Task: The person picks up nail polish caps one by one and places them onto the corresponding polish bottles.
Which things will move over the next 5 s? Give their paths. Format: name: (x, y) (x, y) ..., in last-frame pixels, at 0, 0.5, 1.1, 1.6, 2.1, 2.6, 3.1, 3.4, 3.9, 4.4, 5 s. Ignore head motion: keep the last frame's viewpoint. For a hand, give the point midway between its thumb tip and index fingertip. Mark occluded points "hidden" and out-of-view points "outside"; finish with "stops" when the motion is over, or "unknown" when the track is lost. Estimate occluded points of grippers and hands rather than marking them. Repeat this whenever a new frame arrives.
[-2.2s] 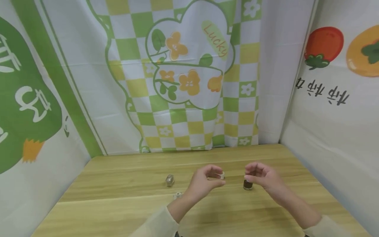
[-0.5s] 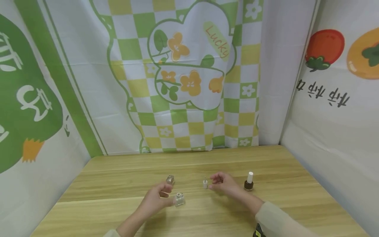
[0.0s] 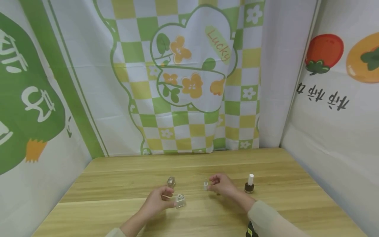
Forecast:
clear glass nail polish bottle: (181, 201) (181, 201) (180, 201) (181, 201) (180, 201) (179, 197) (178, 191) (178, 190) (182, 189) (186, 189) (193, 195)
white nail polish brush cap: (206, 186) (206, 186) (206, 185) (206, 186) (206, 185) (205, 182) (204, 178) (204, 176) (206, 175) (209, 176) (211, 185)
left hand: (171, 196) (171, 198) (174, 199) (174, 200) (174, 198) (173, 195) (173, 190) (174, 189) (177, 186) (181, 186) (188, 192)
right hand: (203, 183) (200, 185) (200, 186) (200, 186) (200, 185) (200, 182) (197, 179) (197, 177) (199, 176) (202, 177) (203, 186)

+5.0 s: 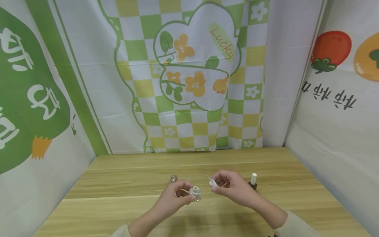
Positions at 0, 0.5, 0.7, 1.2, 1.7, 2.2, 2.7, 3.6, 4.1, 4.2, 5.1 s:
clear glass nail polish bottle: (195, 194) (197, 195) (197, 196) (198, 196) (198, 197) (199, 198) stops
white nail polish brush cap: (213, 184) (213, 187) (213, 187) (213, 188) (211, 188) (209, 187) (206, 186) (203, 188) stops
left hand: (191, 191) (191, 192) (192, 192) (193, 193) (193, 193) (194, 195) stops
right hand: (205, 184) (204, 187) (204, 187) (204, 189) (202, 190) (200, 188) (198, 187) (195, 189) stops

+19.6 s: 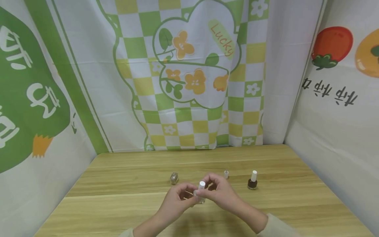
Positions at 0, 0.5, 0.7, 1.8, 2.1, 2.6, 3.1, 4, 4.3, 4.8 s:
clear glass nail polish bottle: (200, 197) (200, 197) (199, 196) (200, 196) (200, 195) (201, 193) (201, 190) stops
white nail polish brush cap: (202, 186) (201, 186) (201, 185) (202, 185) (202, 184) (203, 182) stops
left hand: (196, 192) (195, 192) (194, 192) (195, 192) (195, 190) (196, 189) (197, 185) stops
right hand: (193, 188) (193, 187) (193, 185) (193, 185) (194, 184) (194, 182) stops

